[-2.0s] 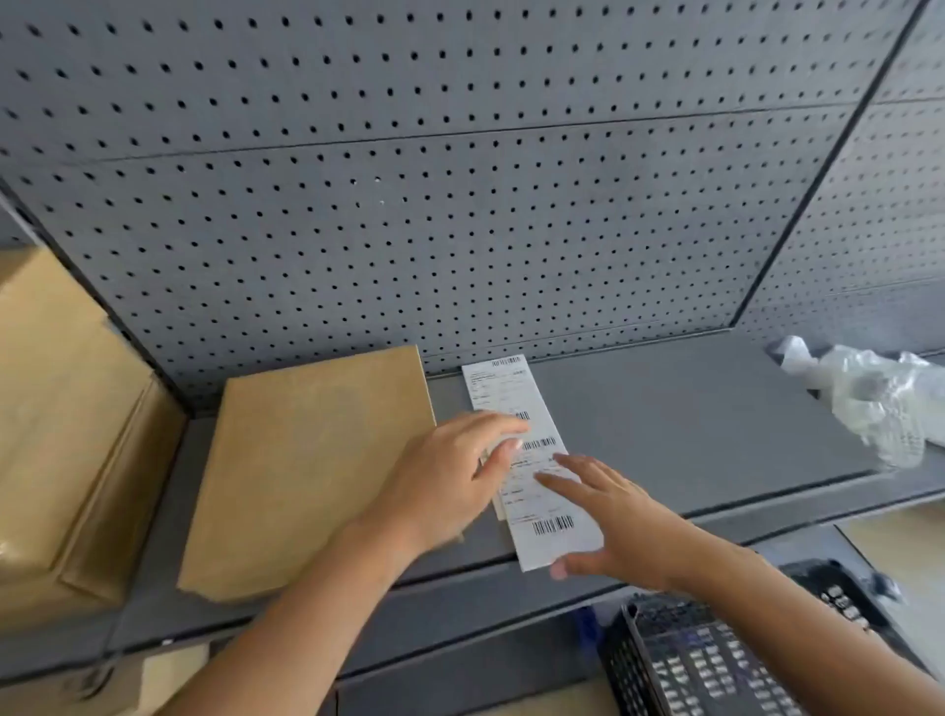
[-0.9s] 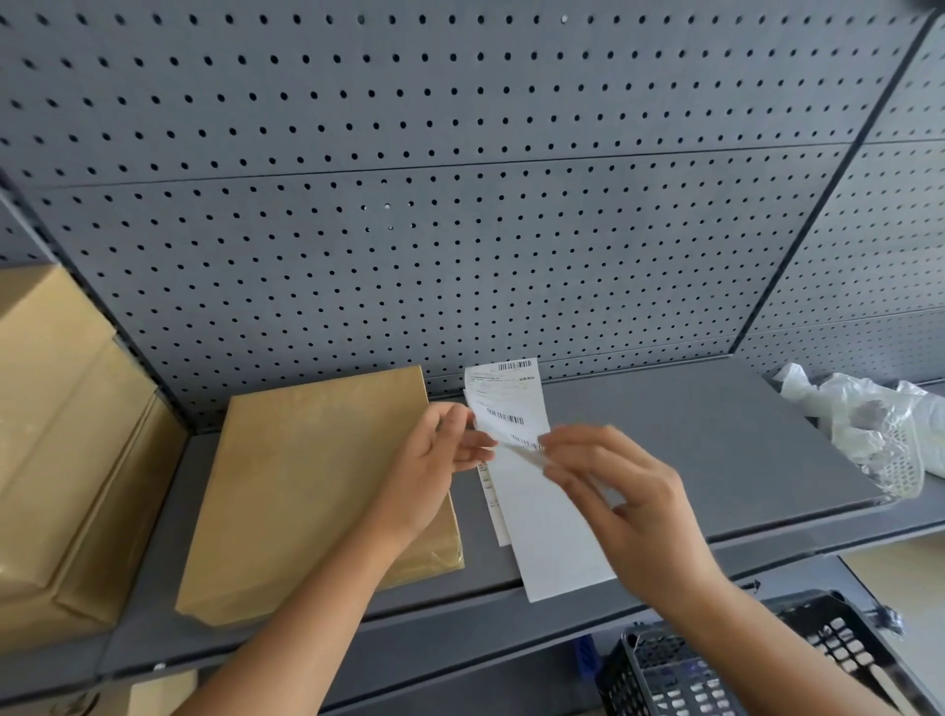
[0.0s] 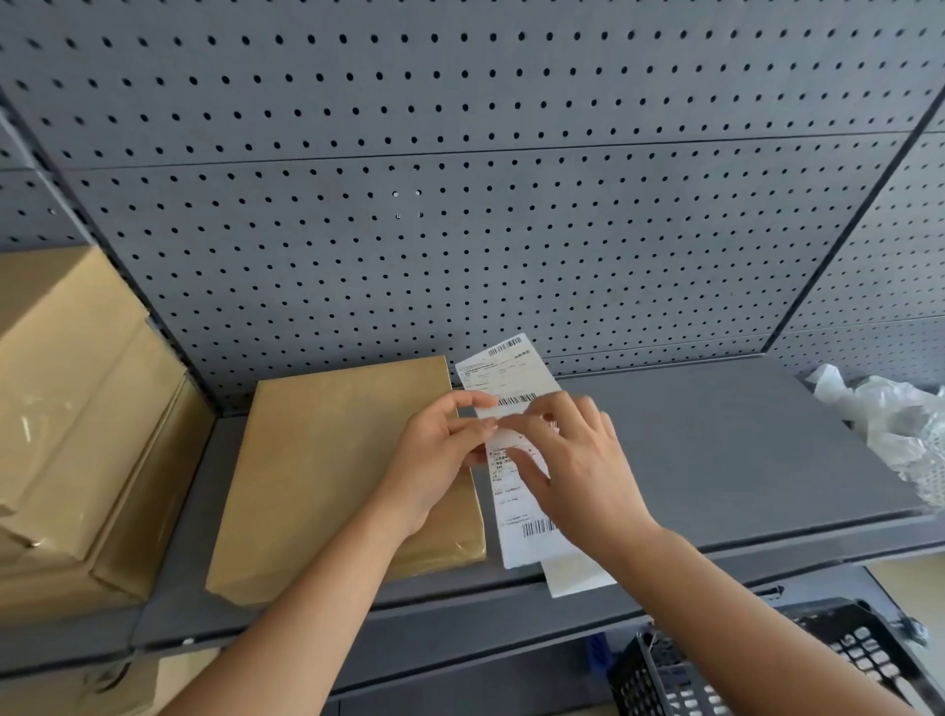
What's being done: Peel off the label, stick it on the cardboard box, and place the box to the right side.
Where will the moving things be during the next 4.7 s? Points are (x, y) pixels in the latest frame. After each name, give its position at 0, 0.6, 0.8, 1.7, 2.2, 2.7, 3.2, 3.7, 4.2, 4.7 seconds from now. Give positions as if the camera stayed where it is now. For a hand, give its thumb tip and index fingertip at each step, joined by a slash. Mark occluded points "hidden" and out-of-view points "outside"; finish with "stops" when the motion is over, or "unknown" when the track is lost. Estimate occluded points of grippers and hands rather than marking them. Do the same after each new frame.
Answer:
white barcode shipping label: (532, 487) (522, 475) (522, 473) (521, 482) (520, 485) (520, 486) (519, 478) (527, 480) (532, 415) (570, 376)
white barcode shipping label: (506, 373) (499, 372) (504, 374) (522, 376) (523, 378) (520, 378) (523, 370) (533, 371) (515, 372) hidden
glossy white label backing strip: (517, 428) (506, 427) (507, 428) (510, 428) (509, 426) (508, 427) (518, 411) (533, 406) (510, 392) (527, 470)
left hand: (494, 422)/(496, 407) (486, 422)/(506, 408) (487, 422)/(507, 407) (487, 417)/(506, 407) (486, 419)/(500, 408) (487, 418)/(482, 412) (485, 419)/(489, 416) (508, 424)/(512, 419) (491, 437)/(514, 430) (489, 447)/(498, 454)
right hand: (521, 451)/(513, 421) (520, 432)/(513, 428) (526, 433)/(517, 430) (516, 428)/(510, 438) (520, 427)/(508, 436) (501, 433)/(498, 430) (522, 436)/(515, 442) (537, 436)/(529, 436) (598, 357)/(587, 353) (656, 255)/(662, 235)

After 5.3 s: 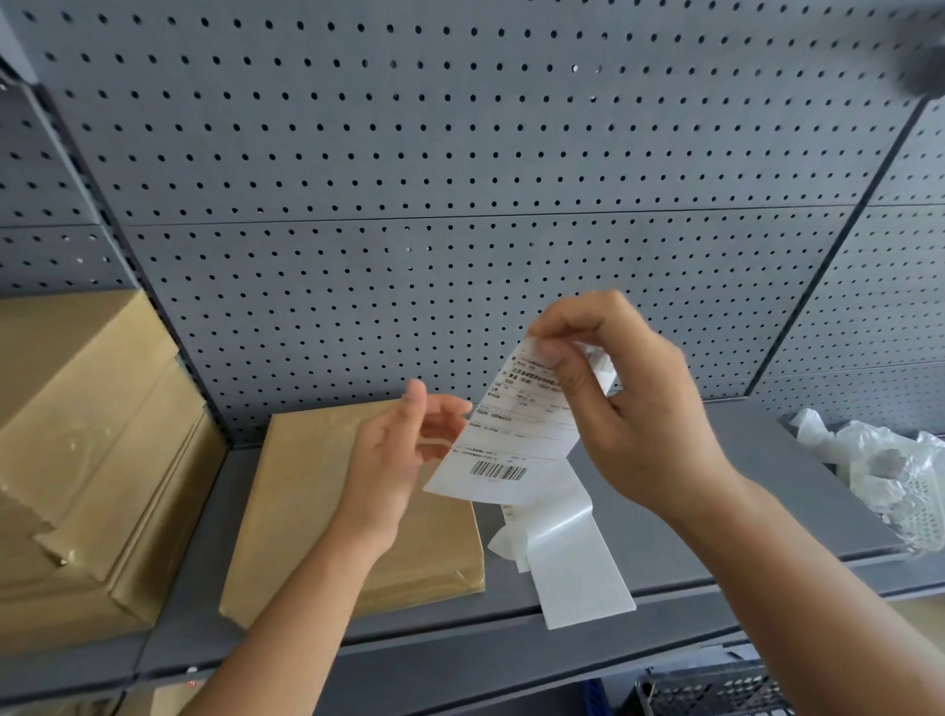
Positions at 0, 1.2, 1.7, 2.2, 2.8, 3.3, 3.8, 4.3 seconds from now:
white barcode shipping label: (520, 425) (357, 465) (361, 480) stops
left hand: (417, 387)/(470, 413) (320, 457)/(329, 463) (332, 468)/(316, 459) (339, 457)/(341, 419) (338, 458)/(333, 418) (347, 493)/(351, 446) (319, 500)/(309, 454) (321, 563)/(331, 495)
right hand: (545, 345)/(534, 338) (398, 447)/(389, 442) (402, 455)/(403, 426) (385, 453)/(383, 431) (375, 460)/(383, 423) (354, 496)/(354, 452) (395, 490)/(411, 445) (356, 567)/(364, 503)

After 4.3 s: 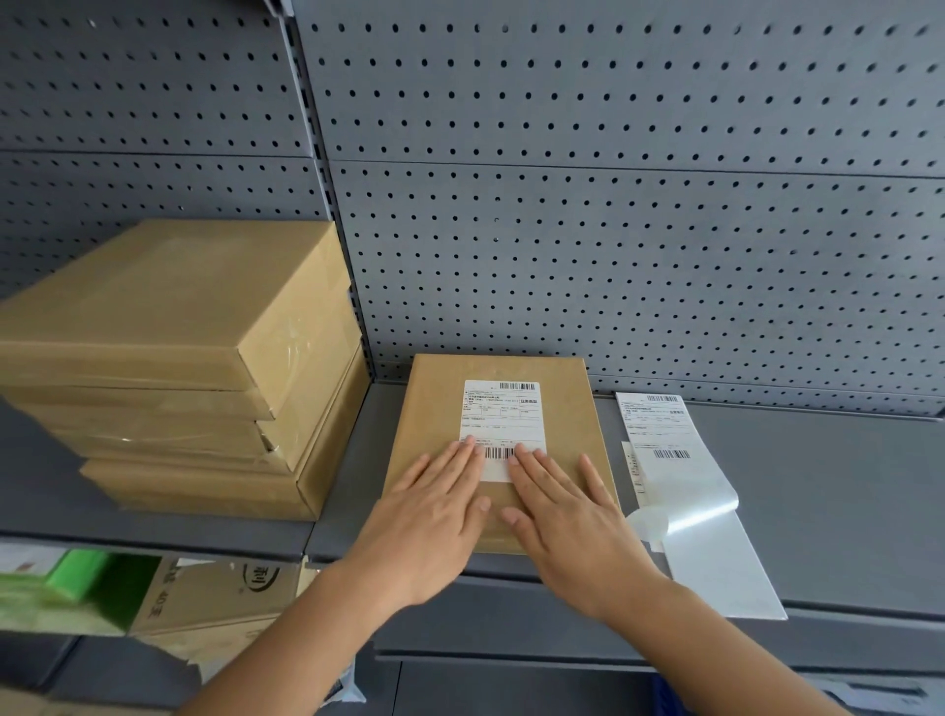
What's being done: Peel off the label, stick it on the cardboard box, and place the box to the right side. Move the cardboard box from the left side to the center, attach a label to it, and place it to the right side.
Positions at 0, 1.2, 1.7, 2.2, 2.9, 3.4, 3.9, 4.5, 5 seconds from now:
flat brown cardboard box: (499, 450) (694, 436) outside outside outside stops
flat brown cardboard box: (185, 307) (185, 307) (185, 307) (185, 307) (185, 307) (185, 307) (179, 304) (223, 333) (457, 368)
white barcode shipping label: (502, 428) (696, 411) outside outside hidden hidden hidden hidden hidden
left hand: (486, 496)/(486, 437) (611, 437)/(596, 424) (866, 466)/(834, 464) (899, 492)/(836, 478) (689, 335)/(660, 310) (178, 267)/(180, 248) outside (17, 313)/(49, 334) (327, 383)/(322, 363)
right hand: (510, 508)/(513, 450) (798, 447)/(795, 439) outside outside (856, 374)/(853, 354) (462, 283)/(464, 258) (263, 285)/(316, 276) (349, 317)/(322, 312) (573, 367)/(551, 342)

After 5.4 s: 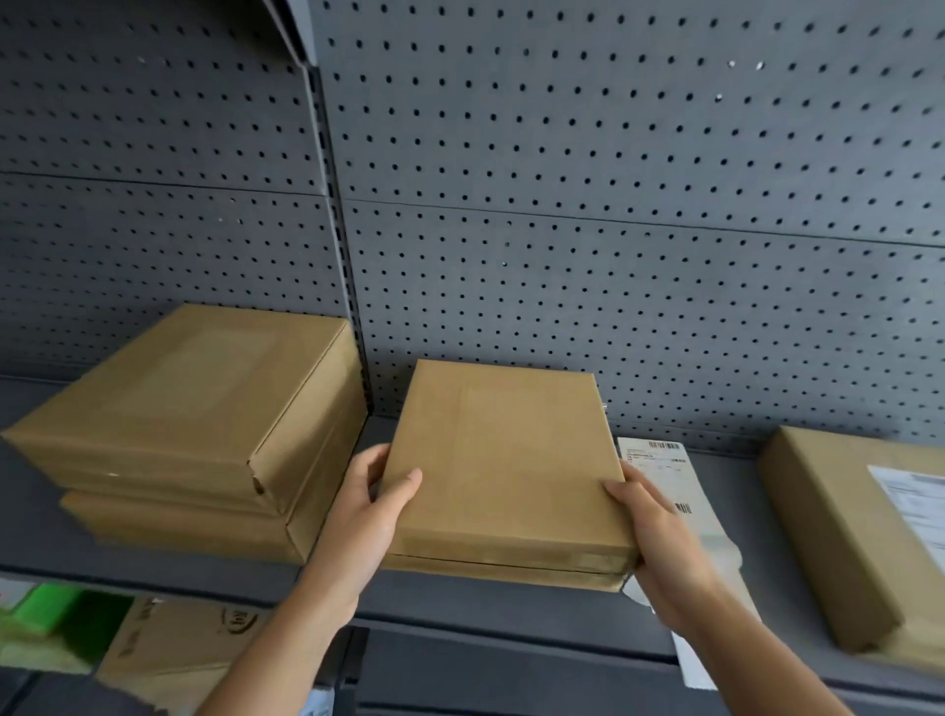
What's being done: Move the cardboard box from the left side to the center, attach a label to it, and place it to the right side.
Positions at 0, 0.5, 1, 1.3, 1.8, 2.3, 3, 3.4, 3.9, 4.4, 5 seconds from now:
flat brown cardboard box: (506, 469) (498, 491) stops
white barcode shipping label: (661, 477) (661, 477) (661, 477) (661, 477) (676, 459) (676, 449) (684, 492) (681, 508) (687, 507) (675, 515) (693, 496)
glossy white label backing strip: (712, 554) (712, 554) (712, 554) (682, 553) (716, 541) (727, 542) (711, 585) (696, 597) (715, 599) (679, 604) (687, 583)
left hand: (417, 466)/(403, 441) (422, 493)/(401, 470) (553, 471)/(550, 430) (648, 489)/(655, 471) (649, 477)/(660, 477) (645, 422)/(652, 437) (666, 457)/(666, 439) (676, 461)/(688, 450) (668, 438)/(681, 454) (661, 443)/(671, 461) (706, 457)/(716, 474)
right hand: (608, 484)/(591, 458) (591, 512)/(577, 482) (722, 527)/(722, 501) (705, 551)/(728, 532) (751, 513)/(744, 480) (761, 534)/(757, 476) (732, 449)/(728, 418) (691, 442)/(681, 429) (695, 451)/(686, 444) (715, 455)/(709, 452) (770, 445)/(760, 440)

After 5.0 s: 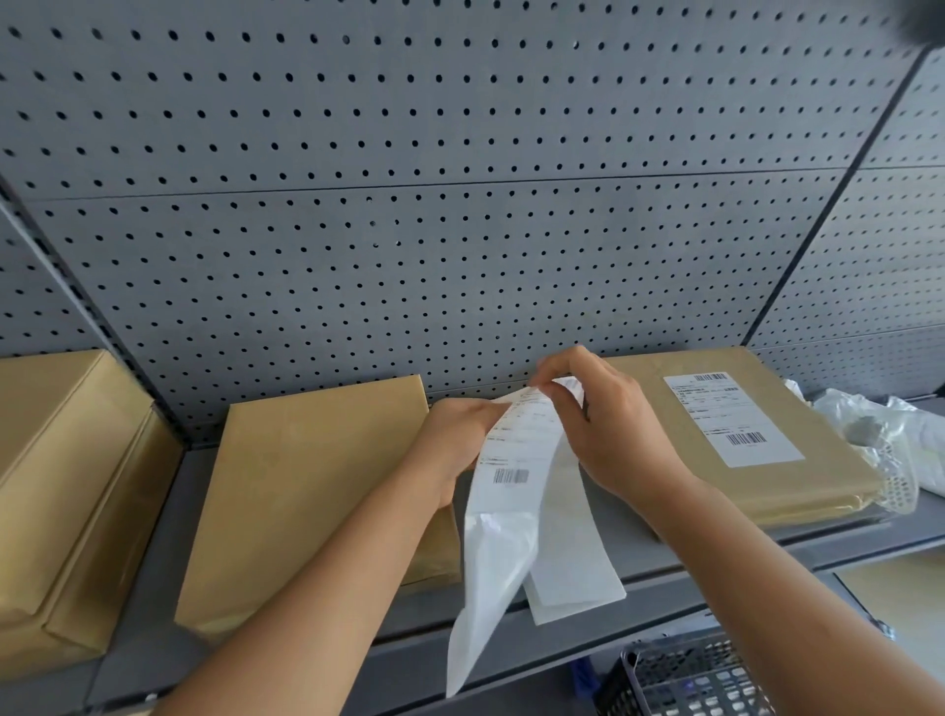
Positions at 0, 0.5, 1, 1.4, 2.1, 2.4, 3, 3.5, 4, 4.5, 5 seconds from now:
white barcode shipping label: (520, 446) (548, 393) (554, 360) (513, 378) (324, 422) (303, 452) (314, 473) (312, 479) stops
glossy white label backing strip: (499, 539) (497, 489) (559, 530) (526, 457) stops
left hand: (515, 409)/(522, 424) (489, 428)/(487, 440) (507, 439)/(495, 455) (434, 351)/(449, 366) (285, 406)/(294, 402) (270, 438)/(283, 430) (286, 456)/(275, 441) (287, 454)/(281, 420) (309, 451)/(308, 410) (276, 457)/(272, 414) (299, 499)/(298, 447)
right hand: (555, 386)/(546, 384) (599, 325)/(585, 321) (632, 283)/(614, 279) (559, 314)/(547, 308) (375, 376)/(375, 364) (354, 435)/(346, 427) (357, 451)/(363, 418) (363, 448)/(369, 425) (314, 457)/(322, 420) (350, 453)/(361, 411) (338, 498)/(342, 445)

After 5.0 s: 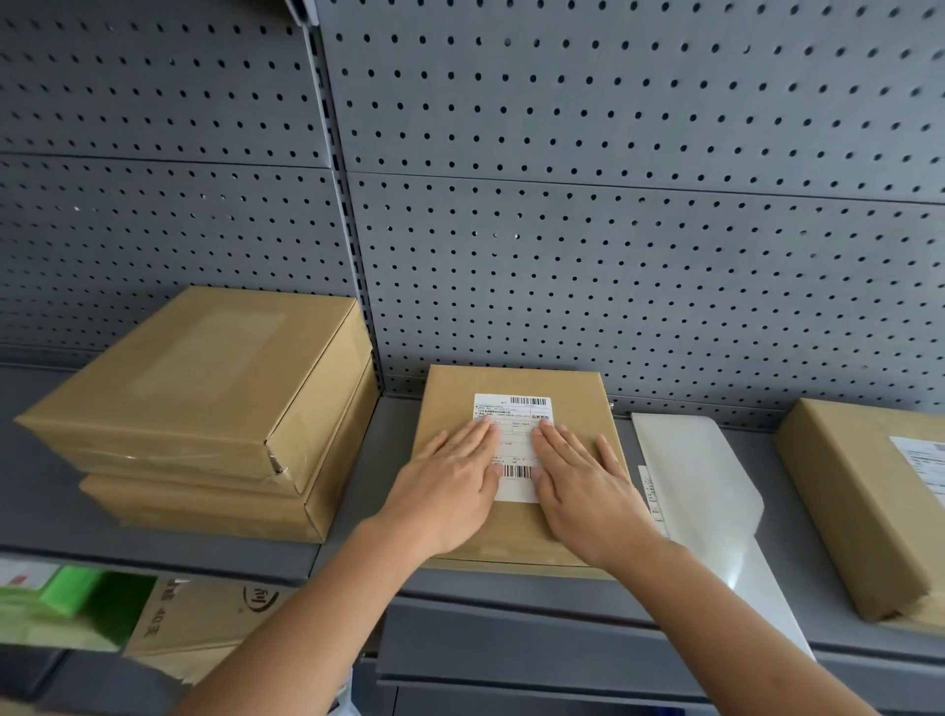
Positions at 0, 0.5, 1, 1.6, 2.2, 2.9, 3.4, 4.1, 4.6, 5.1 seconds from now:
flat brown cardboard box: (517, 468) (517, 468) (517, 468) (527, 470) (858, 414) outside outside outside hidden hidden
white barcode shipping label: (512, 446) (512, 446) (512, 446) (524, 448) (868, 386) outside outside outside hidden hidden
left hand: (500, 461)/(497, 415) (505, 513)/(507, 455) (447, 492)/(422, 439) (460, 463)/(458, 452) (746, 395)/(739, 373) outside/(943, 434) outside/(901, 432) (531, 303)/(497, 286) (101, 353)/(73, 344) (60, 372)/(83, 403)
right hand: (544, 469)/(534, 422) (520, 522)/(515, 471) (620, 518)/(627, 465) (597, 476)/(595, 469) outside outside outside (705, 321)/(699, 293) (343, 346)/(357, 309) (283, 377)/(311, 363)

